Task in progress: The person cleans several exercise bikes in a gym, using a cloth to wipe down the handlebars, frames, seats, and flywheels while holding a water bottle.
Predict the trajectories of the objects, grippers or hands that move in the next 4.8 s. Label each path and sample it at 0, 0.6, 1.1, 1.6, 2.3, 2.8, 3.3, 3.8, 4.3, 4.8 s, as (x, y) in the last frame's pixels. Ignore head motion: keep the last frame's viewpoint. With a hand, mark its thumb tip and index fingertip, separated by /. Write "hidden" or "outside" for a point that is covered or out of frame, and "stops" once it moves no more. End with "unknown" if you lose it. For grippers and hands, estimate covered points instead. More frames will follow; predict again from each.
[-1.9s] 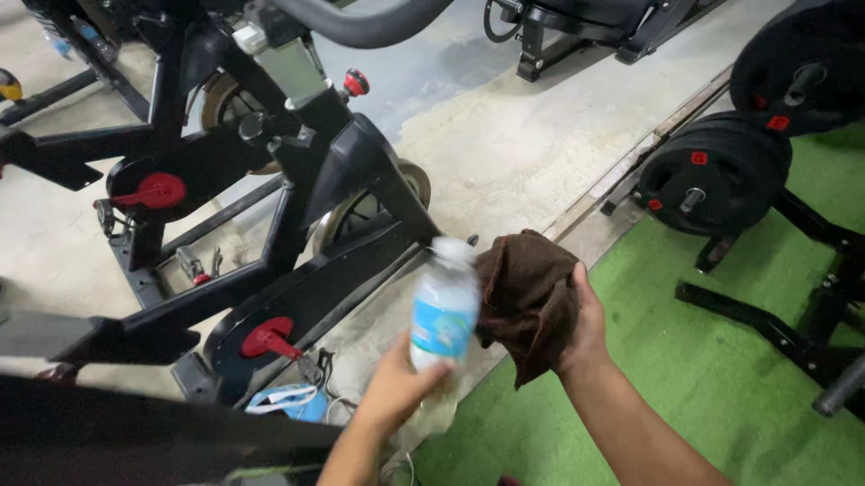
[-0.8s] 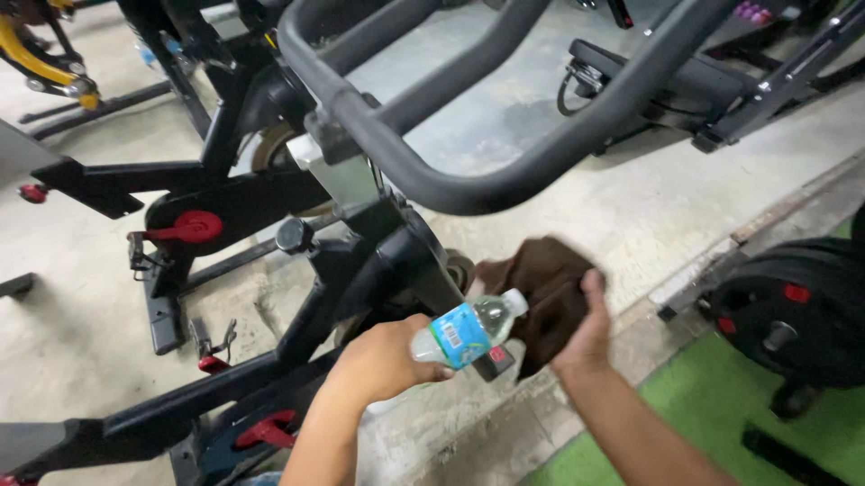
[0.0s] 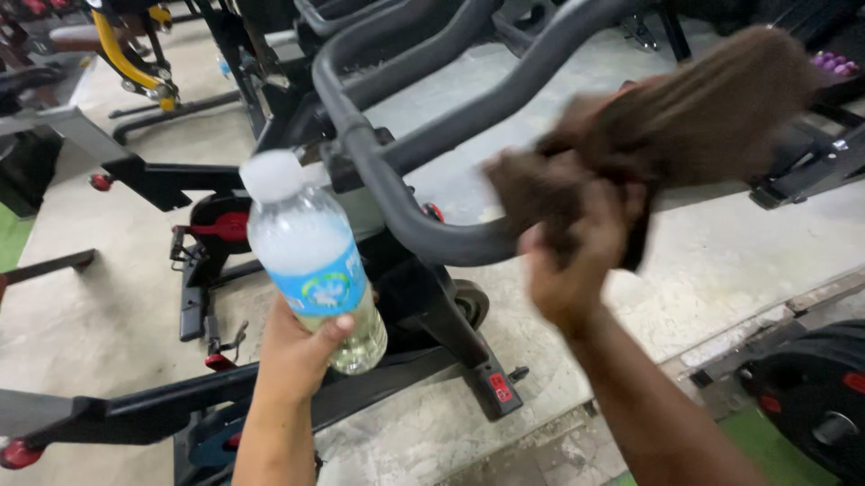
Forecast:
clear plastic bottle with blue label: (318, 270) (292, 293) (284, 295) (245, 318) (233, 317) (205, 330) (201, 325) (168, 345) (164, 334) (209, 326)
dark brown cloth: (649, 146) (566, 159) (494, 206) (591, 182) (403, 228) (553, 188) (595, 179) (505, 257) (435, 308) (479, 258)
left hand: (350, 318)/(348, 277) (328, 335)/(305, 291) (321, 337)/(290, 293) (294, 346)/(262, 318) (279, 333)/(250, 316) (252, 345)/(218, 323) (244, 337)/(211, 320) (221, 357)/(185, 343) (215, 350)/(182, 332) (261, 341)/(226, 321)
right hand: (530, 232)/(548, 171) (565, 157)/(582, 142) (513, 218)/(510, 187) (514, 224)/(530, 186) (301, 236)/(276, 189) (569, 237)/(568, 241) (539, 233)/(543, 196) (398, 290)/(385, 274) (449, 252)/(449, 253) (423, 269)/(418, 242)

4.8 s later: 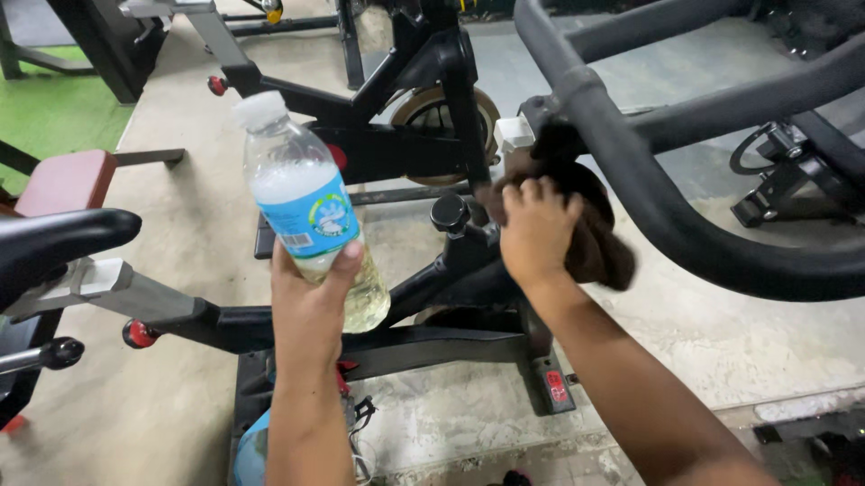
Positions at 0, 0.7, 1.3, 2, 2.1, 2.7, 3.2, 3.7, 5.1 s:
clear plastic bottle with blue label: (312, 219) (315, 239) (284, 265) (243, 295) (238, 299) (292, 326) (317, 317) (362, 316) (380, 313)
dark brown cloth: (574, 223) (516, 140) (397, 226) (398, 233) (406, 270) (400, 331) (525, 304) (460, 324) (496, 274)
left hand: (357, 245)/(326, 219) (352, 265)/(321, 237) (320, 290)/(289, 261) (281, 319)/(250, 297) (275, 322)/(244, 302) (323, 354)/(286, 333) (342, 353)/(313, 322) (382, 349)/(354, 320) (395, 343)/(371, 314)
right hand: (510, 222)/(512, 192) (486, 172)/(482, 107) (396, 235)/(392, 193) (425, 262)/(405, 221) (417, 312)/(380, 285) (344, 338)/(336, 314) (517, 331)/(505, 294) (472, 340)/(457, 312) (513, 274)/(505, 235)

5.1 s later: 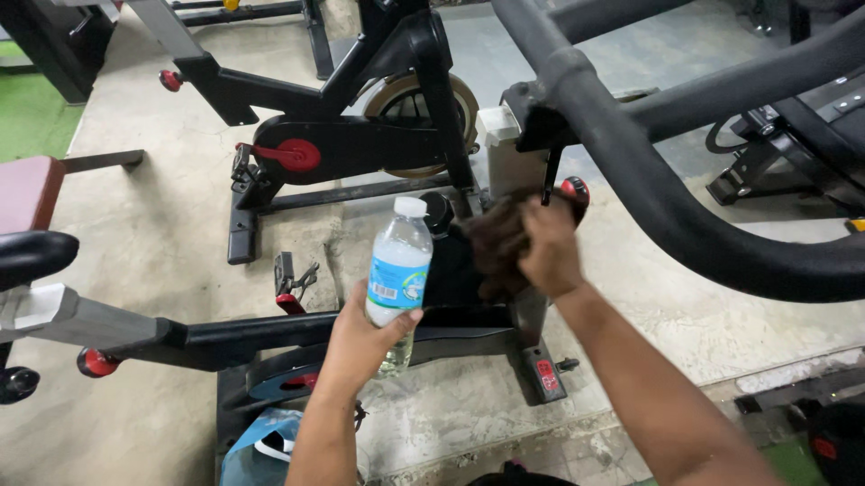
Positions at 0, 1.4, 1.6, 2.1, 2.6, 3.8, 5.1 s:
clear plastic bottle with blue label: (399, 283) (395, 279) (401, 282) (400, 285) (398, 292) (407, 303) (375, 308)
dark brown cloth: (508, 243) (557, 243) (544, 221) (546, 202) (526, 249) (485, 242) (468, 336)
left hand: (417, 312)/(389, 286) (415, 308)/(390, 287) (420, 313)/(395, 291) (420, 315)/(395, 291) (418, 320)/(394, 294) (423, 335)/(400, 312) (381, 342)/(367, 310)
right hand: (524, 243)/(516, 204) (563, 234)/(597, 196) (552, 195)/(552, 171) (554, 179)/(555, 170) (522, 249)/(543, 208) (499, 217)/(516, 172) (483, 326)/(464, 296)

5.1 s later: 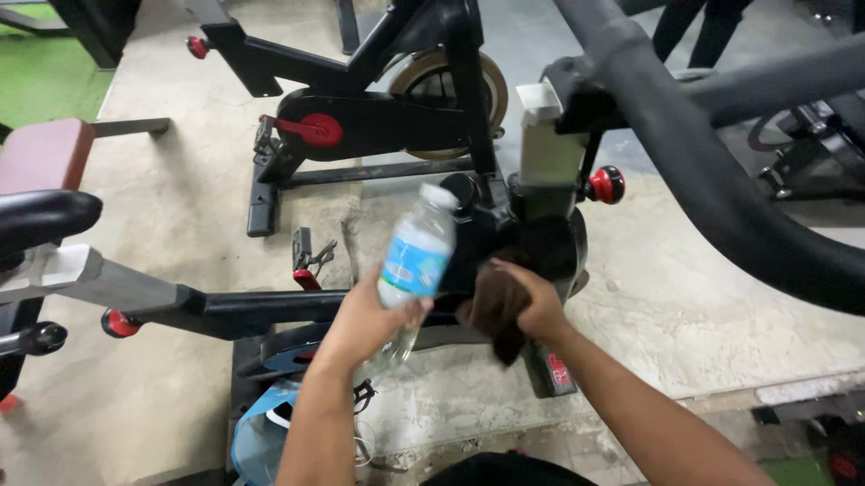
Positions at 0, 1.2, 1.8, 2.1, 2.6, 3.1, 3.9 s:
clear plastic bottle with blue label: (414, 269) (230, 281) (204, 325) (212, 337) (250, 313) (171, 318) (182, 334)
dark brown cloth: (497, 306) (406, 270) (324, 321) (293, 326) (226, 337) (125, 353) hidden
left hand: (418, 302)/(405, 270) (273, 296)/(225, 285) (256, 326)/(204, 325) (255, 346)/(206, 340) (288, 332)/(232, 313) (228, 332)/(158, 332) (244, 332)/(179, 337)
right hand: (513, 298)/(497, 267) (424, 285)/(401, 250) (297, 359)/(297, 318) (282, 363)/(277, 334) (310, 309)/(298, 312) (146, 331)/(100, 331) (290, 369)/(270, 343)

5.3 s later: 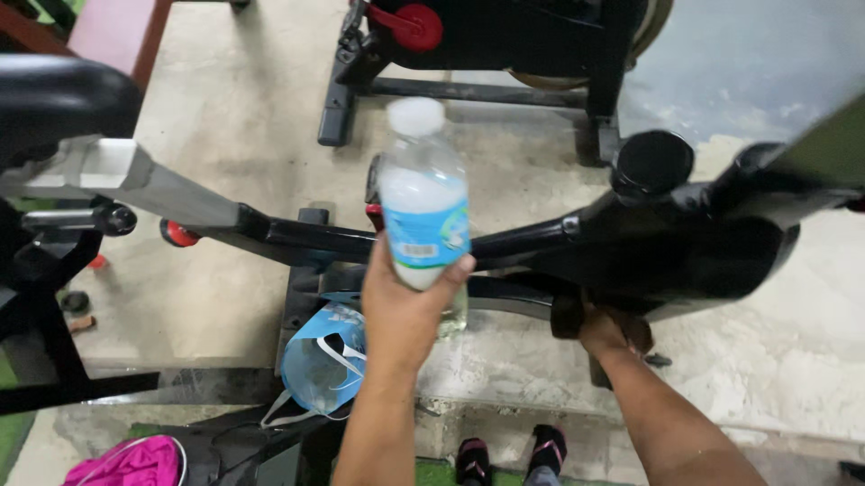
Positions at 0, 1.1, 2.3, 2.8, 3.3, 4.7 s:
clear plastic bottle with blue label: (426, 223) (513, 390) (466, 311) (456, 304) (440, 282) (525, 297)
dark brown cloth: (601, 321) (562, 363) (589, 328) (555, 323) (486, 302) (640, 292)
left hand: (470, 259)/(426, 227) (526, 410)/(493, 392) (482, 336)/(454, 301) (477, 331)/(450, 298) (462, 310)/(437, 279) (538, 334)/(525, 283)
right hand: (565, 301)/(568, 283) (591, 356)/(586, 333) (579, 309)/(588, 301) (549, 307)/(555, 313) (453, 305)/(457, 291) (610, 284)/(655, 270)

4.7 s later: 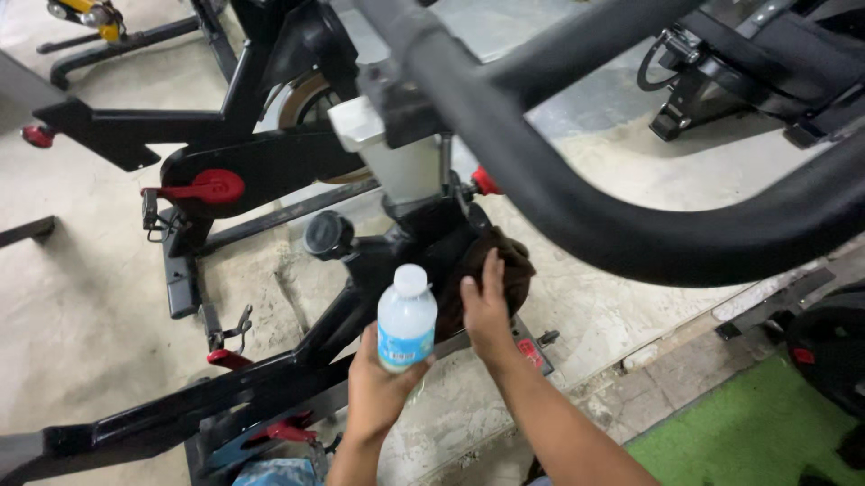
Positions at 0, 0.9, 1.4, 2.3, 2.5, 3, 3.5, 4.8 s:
clear plastic bottle with blue label: (406, 333) (518, 261) (499, 304) (497, 297) (481, 303) (475, 319) (515, 413) (790, 71)
dark brown cloth: (493, 274) (518, 285) (532, 285) (556, 262) (584, 182) (575, 226) (515, 242) (594, 181)
left hand: (431, 357)/(400, 322) (544, 281)/(515, 261) (529, 312)/(502, 298) (525, 303)/(496, 291) (509, 304)/(481, 292) (501, 308)/(458, 308) (569, 429)/(532, 425) (780, 112)/(795, 106)
right hand: (470, 281)/(493, 252) (509, 299)/(510, 286) (506, 284)/(493, 259) (574, 195)/(535, 210) (620, 130)/(582, 121) (544, 206)/(511, 185) (486, 225)/(449, 230) (585, 113)/(560, 114)

